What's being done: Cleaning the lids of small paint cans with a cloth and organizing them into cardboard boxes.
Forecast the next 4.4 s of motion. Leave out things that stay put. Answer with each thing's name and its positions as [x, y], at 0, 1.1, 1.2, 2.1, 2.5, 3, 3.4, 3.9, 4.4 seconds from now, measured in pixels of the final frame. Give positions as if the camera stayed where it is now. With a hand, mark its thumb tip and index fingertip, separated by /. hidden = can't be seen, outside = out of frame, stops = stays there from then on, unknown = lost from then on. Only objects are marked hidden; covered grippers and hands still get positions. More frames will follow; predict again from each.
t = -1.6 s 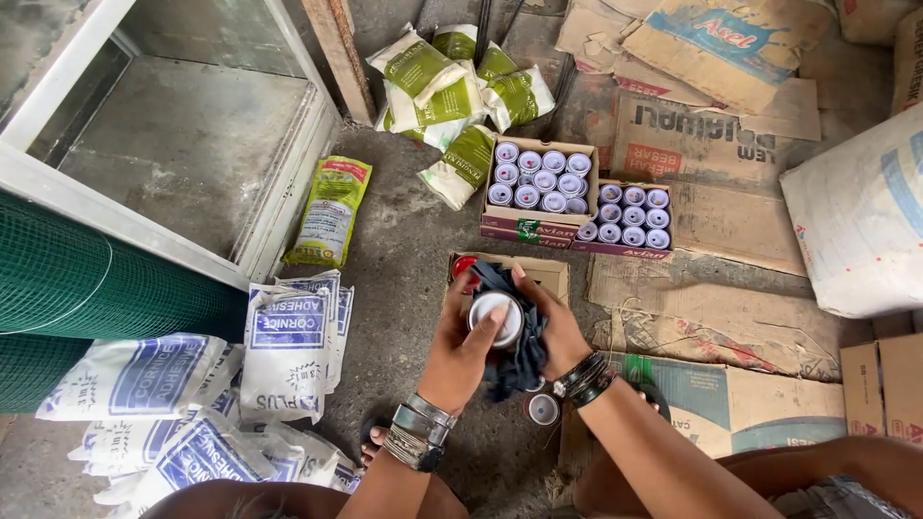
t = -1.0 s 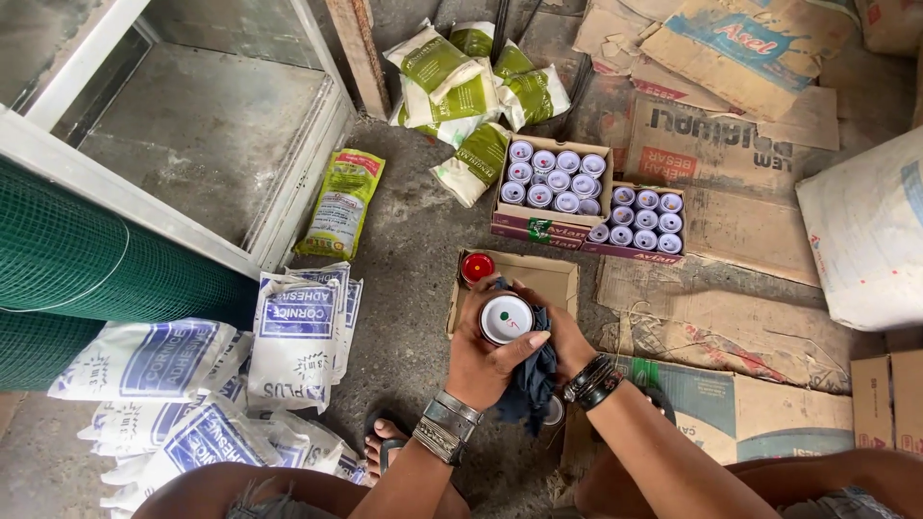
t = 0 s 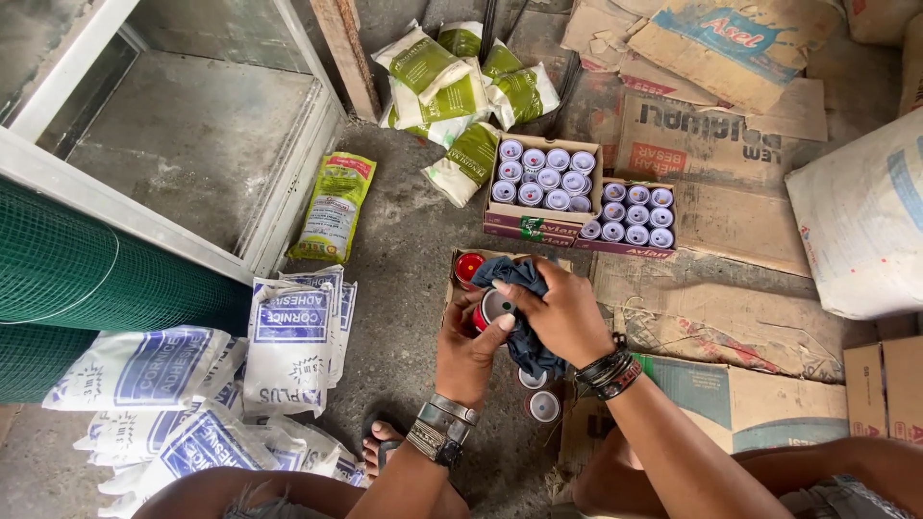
dark blue cloth: [519, 310] [525, 292] [515, 297] [545, 313] [546, 315] [518, 308] [533, 305] [539, 339] [532, 361]
small red paint can with white lid: [493, 310] [498, 316] [499, 320] [500, 312] [503, 320] [502, 327] [505, 314] [518, 338] [503, 317]
left hand: [513, 315]/[482, 294] [478, 299]/[503, 304] [473, 297]/[503, 305] [483, 293]/[509, 309] [479, 294]/[506, 307] [478, 306]/[509, 324] [505, 308]/[513, 304] [527, 331]/[468, 278] [534, 323]/[505, 282]
right hand: [504, 286]/[516, 263] [504, 314]/[498, 301] [500, 314]/[499, 303] [525, 280]/[528, 269] [521, 292]/[520, 284] [502, 328]/[505, 317] [525, 269]/[516, 250] [511, 290]/[504, 285] [527, 357]/[528, 305]

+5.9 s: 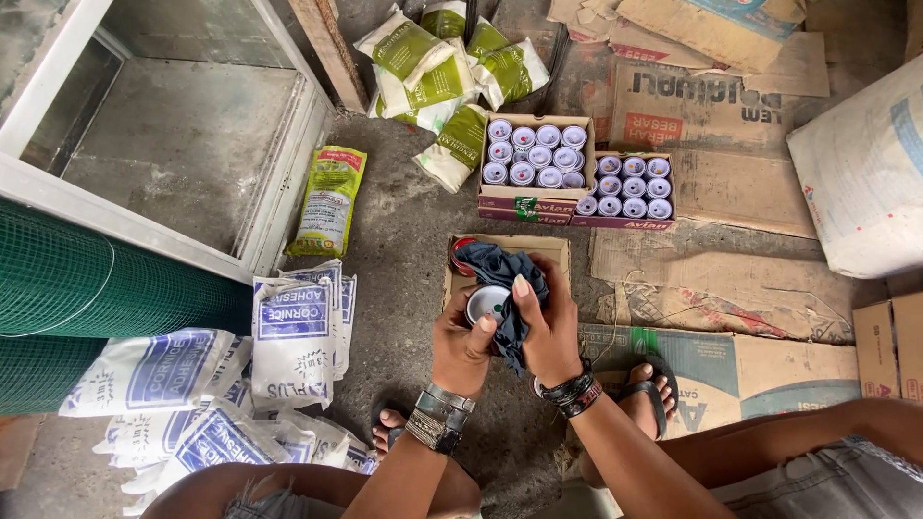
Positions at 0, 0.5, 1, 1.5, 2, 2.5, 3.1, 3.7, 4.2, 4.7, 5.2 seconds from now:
dark blue cloth: [508, 285] [513, 302] [520, 302] [521, 289] [524, 348] [605, 283] [502, 344] [567, 287] [479, 328] [503, 288] [480, 292]
small red paint can with white lid: [489, 308] [494, 312] [485, 321] [479, 308] [463, 331] [434, 321] [429, 340] [454, 338] [463, 334] [473, 331] [474, 320]
left hand: [495, 311]/[490, 294] [484, 299]/[497, 301] [466, 298]/[471, 272] [542, 320]/[492, 281] [540, 338]/[490, 296] [522, 320]/[467, 283] [479, 326]/[469, 302] [540, 334]/[494, 303] [540, 354]/[507, 322] [517, 334]/[484, 305] [462, 318]/[448, 290]
right hand: [523, 276]/[519, 253] [521, 273]/[521, 272] [534, 279]/[514, 280] [514, 315]/[532, 263] [494, 331]/[491, 311] [607, 236]/[606, 243] [486, 315]/[491, 300] [548, 278]/[547, 256] [457, 315]/[451, 302] [500, 343]/[507, 263] [457, 267]/[454, 257]

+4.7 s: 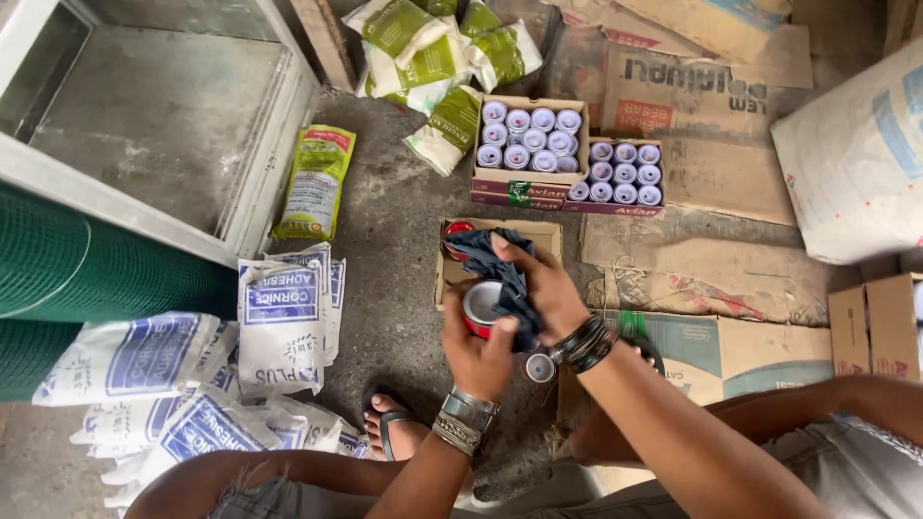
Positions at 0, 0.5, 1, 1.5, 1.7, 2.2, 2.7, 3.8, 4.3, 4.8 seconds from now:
dark blue cloth: [502, 271] [482, 274] [507, 277] [514, 312] [518, 329] [503, 347] [586, 238] [587, 241] [580, 238] [606, 254]
small red paint can with white lid: [485, 308] [462, 303] [443, 293] [500, 288] [500, 272] [472, 290] [491, 260] [491, 238] stops
left hand: [517, 316]/[483, 288] [462, 300]/[448, 272] [391, 280]/[432, 272] [474, 265]/[495, 272] [525, 272]/[497, 240] [497, 283]/[460, 277] [513, 268]/[483, 239] [497, 252]/[486, 220] [527, 325]/[514, 306] [531, 349]/[509, 324]
right hand: [499, 325]/[504, 246] [460, 248]/[455, 238] [490, 296]/[496, 269] [497, 309]/[504, 260] [521, 263]/[499, 269] [483, 327]/[493, 283] [600, 195]/[588, 211] [598, 204]/[590, 214] [592, 202]/[587, 206] [626, 209]/[617, 216]

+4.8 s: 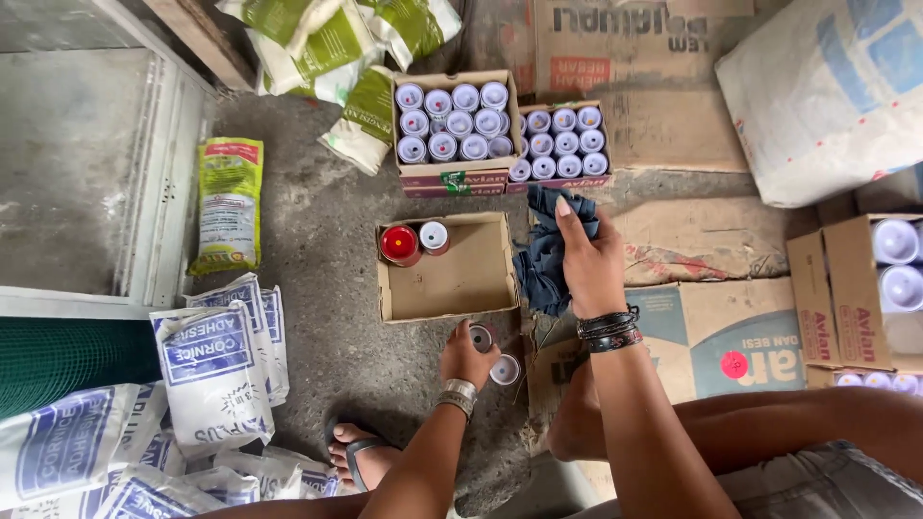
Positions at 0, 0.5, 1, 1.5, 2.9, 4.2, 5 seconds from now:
dark blue cloth: [548, 252] [461, 337] [461, 318] [443, 326] [485, 367] [492, 331] [612, 247]
small red paint can with white lid: [480, 339] [416, 342] [418, 354] [448, 349] [446, 353] [464, 355] [462, 349]
left hand: [495, 347]/[469, 323] [445, 354]/[404, 319] [444, 363]/[406, 336] [473, 364]/[434, 327] [476, 354]/[447, 322] [492, 368]/[461, 327] [498, 363]/[461, 323]
right hand: [562, 201]/[555, 206] [453, 296]/[451, 300] [449, 332]/[445, 274] [441, 308]/[470, 276] [471, 335]/[470, 295] [489, 299]/[482, 271] [542, 268]/[552, 235]

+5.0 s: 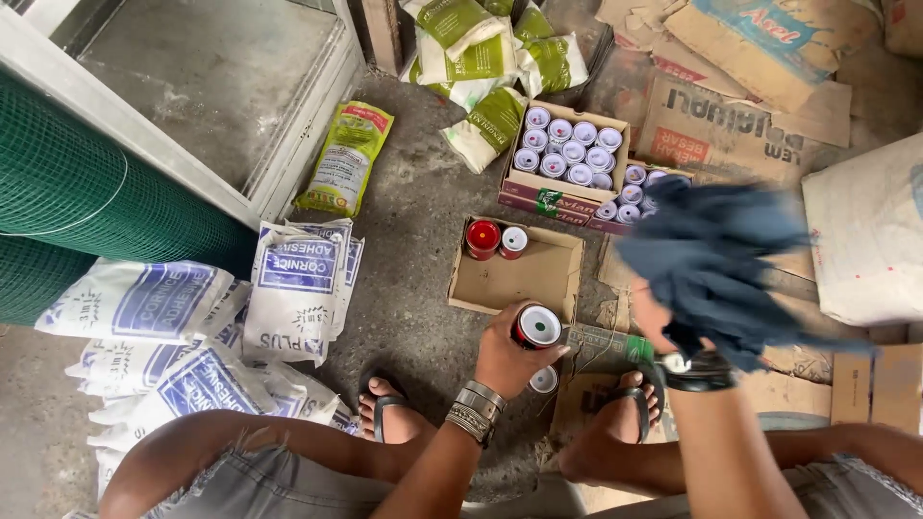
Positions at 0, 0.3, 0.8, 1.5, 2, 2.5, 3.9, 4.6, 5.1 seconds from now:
dark blue cloth: [714, 267] [624, 265] [653, 274] [551, 361] [542, 343] [543, 342] [537, 348] [579, 327] [549, 341]
small red paint can with white lid: [537, 327] [542, 337] [547, 345] hidden hidden hidden hidden [556, 339] [518, 310]
left hand: [565, 349]/[540, 307] [567, 365]/[552, 324] [566, 376]/[561, 335] [566, 365]/[557, 327] [552, 349]/[543, 315] [550, 335]/[526, 301] [542, 325]/[524, 295] [577, 360]/[557, 312] [558, 324]/[508, 290]
right hand: [646, 268]/[660, 246] [645, 232]/[674, 208] [723, 230]/[685, 213] [553, 337]/[539, 309] [537, 322]/[536, 295] [542, 319]/[547, 291] [525, 318]/[548, 237] [536, 249]/[520, 258] [545, 278]/[539, 285]

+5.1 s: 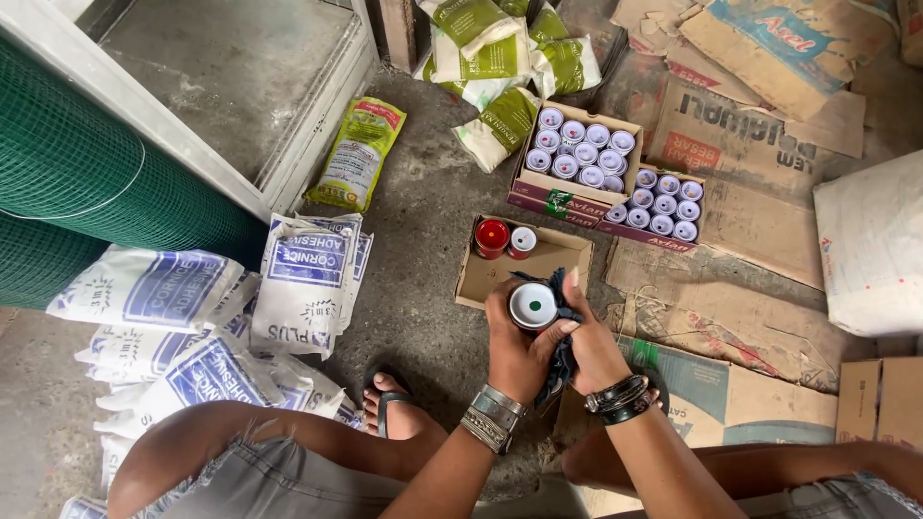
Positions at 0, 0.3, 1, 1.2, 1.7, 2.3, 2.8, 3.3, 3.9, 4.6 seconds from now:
dark blue cloth: [561, 339] [576, 331] [551, 296] [555, 325] [571, 285] [561, 265] [554, 301] [556, 287] stops
small red paint can with white lid: [532, 307] [549, 321] [550, 323] [545, 313] [536, 307] [541, 316] [500, 301] [503, 293] [508, 285] [526, 306]
left hand: [572, 322]/[522, 287] [539, 293]/[540, 297] [538, 299]/[540, 289] [536, 294]/[533, 282] [585, 309]/[543, 284] [593, 329]/[540, 295] [528, 300]/[513, 287] [509, 286]/[502, 280] [511, 286]/[505, 282] [509, 274]/[505, 292]
right hand: [560, 276]/[551, 283] [551, 296]/[552, 276] [541, 311]/[556, 262] [545, 283]/[518, 298] [571, 268]/[563, 260] [573, 265]/[570, 253] [539, 357]/[541, 289] [551, 336]/[554, 293] [536, 334]/[534, 304] [551, 304]/[563, 283]

